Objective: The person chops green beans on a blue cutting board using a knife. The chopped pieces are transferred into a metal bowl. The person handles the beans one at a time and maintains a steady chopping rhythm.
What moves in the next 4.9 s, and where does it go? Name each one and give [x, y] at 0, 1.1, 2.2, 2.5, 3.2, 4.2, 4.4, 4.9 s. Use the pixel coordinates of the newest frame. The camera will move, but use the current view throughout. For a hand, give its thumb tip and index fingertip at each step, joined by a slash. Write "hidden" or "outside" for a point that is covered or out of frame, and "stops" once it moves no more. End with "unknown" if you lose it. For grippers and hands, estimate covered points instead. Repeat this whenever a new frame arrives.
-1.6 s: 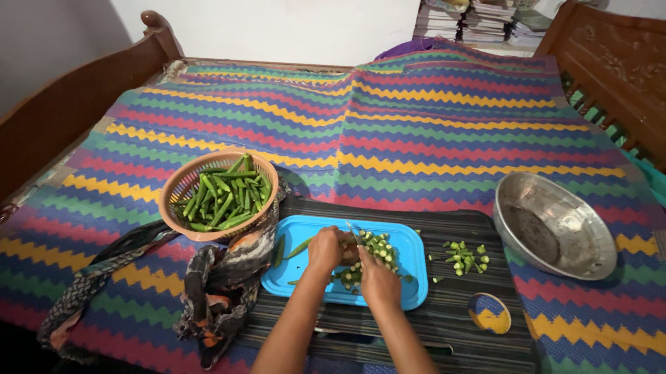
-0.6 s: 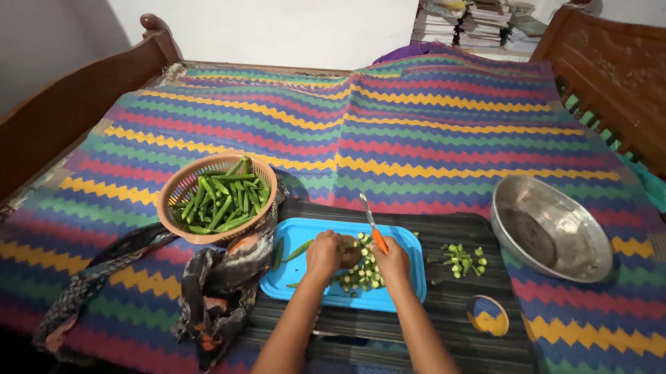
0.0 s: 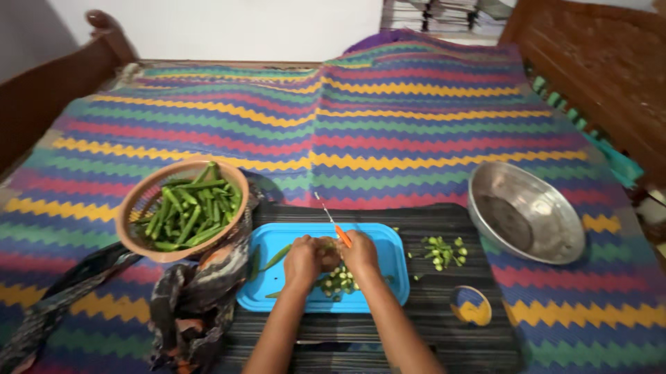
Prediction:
orange-handled knife: [334, 224] [344, 265] [355, 275] [344, 272] [354, 275] [364, 273] [350, 271] [343, 267]
left hand: [320, 252]/[321, 247] [324, 255]/[328, 246] [331, 258]/[329, 246] [329, 260]/[329, 250] stops
right hand: [344, 245]/[346, 241] [351, 293]/[348, 266] [359, 300]/[358, 274] [350, 300]/[349, 274] [368, 309]/[359, 280] [368, 290]/[369, 266] [355, 294]/[354, 269] [354, 303]/[349, 271]

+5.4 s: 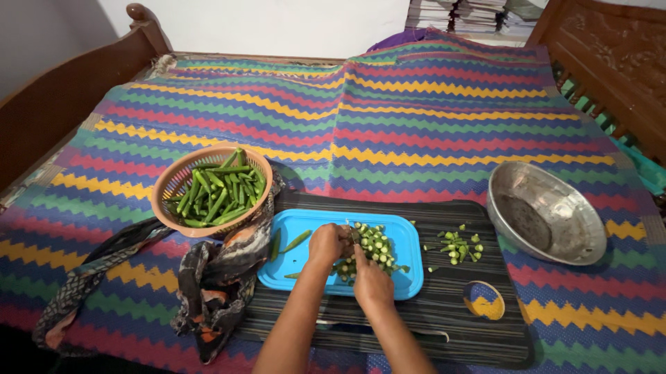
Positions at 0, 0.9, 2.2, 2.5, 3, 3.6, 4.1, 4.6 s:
orange-handled knife: [355, 243] [364, 255] [367, 252] [359, 241] [375, 257] [363, 248] [360, 247] [364, 251]
right hand: [365, 273]/[359, 244] [371, 280]/[370, 257] [370, 277]/[370, 253] [364, 264]/[363, 243] [379, 280]/[379, 257] [369, 277]/[368, 252] [372, 280]/[365, 250] [369, 273]/[368, 250]

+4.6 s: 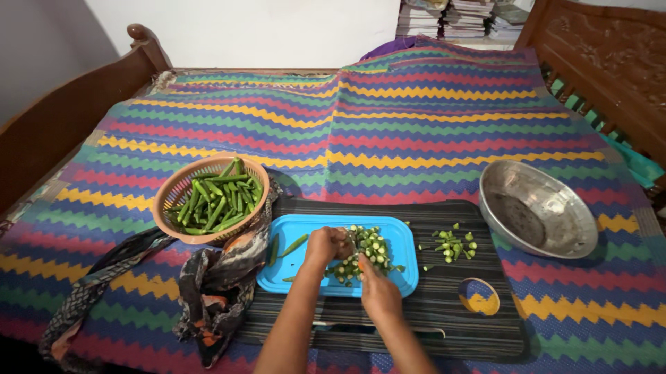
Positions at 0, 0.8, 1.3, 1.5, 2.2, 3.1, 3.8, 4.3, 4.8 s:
orange-handled knife: [358, 253] [352, 246] [357, 256] [354, 256] [360, 260] [370, 263] [386, 251] [367, 258] [357, 256]
green okra pod: [295, 245] [295, 245] [295, 245] [295, 245] [295, 245] [295, 245] [298, 239] [335, 242] [336, 242]
left hand: [339, 242]/[341, 238] [337, 242]/[340, 242] [339, 244]/[341, 239] [337, 242]/[341, 238] [337, 238]/[339, 237] [446, 239]/[445, 232] [299, 246]/[292, 242] [337, 242]/[340, 235] [338, 247]/[340, 238]
right hand: [363, 274]/[362, 253] [360, 273]/[355, 246] [365, 279]/[363, 256] [360, 280]/[357, 257] [372, 292]/[366, 265] [386, 279]/[381, 273] [397, 270]/[394, 268] [371, 277]/[372, 256] [363, 278]/[363, 258]

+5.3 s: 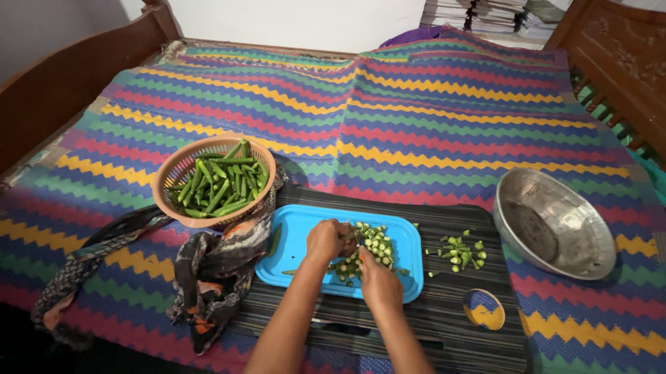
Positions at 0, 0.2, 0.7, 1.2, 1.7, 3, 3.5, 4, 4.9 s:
orange-handled knife: [359, 246] [359, 248] [371, 249] [460, 257] [475, 269] [372, 255] [362, 255] [358, 251] [368, 257]
right hand: [364, 267]/[363, 247] [363, 271]/[361, 250] [375, 268]/[376, 248] [475, 270]/[465, 257] [486, 280]/[481, 267] [379, 278]/[383, 253] [368, 275]/[368, 254] [360, 268]/[362, 249] [371, 278]/[375, 257]

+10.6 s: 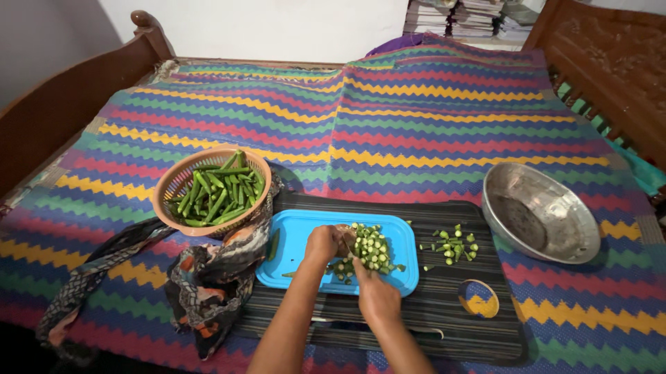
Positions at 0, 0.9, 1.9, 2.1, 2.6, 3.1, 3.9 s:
orange-handled knife: [354, 256] [369, 261] [372, 259] [370, 260] [369, 256] [363, 256] [355, 252]
short dark green okra pod: [274, 245] [274, 245] hidden hidden [336, 236] [340, 239] [341, 239]
left hand: [334, 240]/[338, 238] [441, 238]/[437, 237] [276, 241]/[270, 235] [297, 232]/[288, 217] [330, 242]/[328, 235] [338, 239]/[340, 232] [337, 239]/[342, 237]
right hand: [367, 282]/[357, 256] [383, 278]/[383, 271] [379, 273]/[382, 260] [376, 273]/[380, 259] [376, 274]/[376, 256] [367, 273]/[366, 255] [365, 278]/[358, 251]

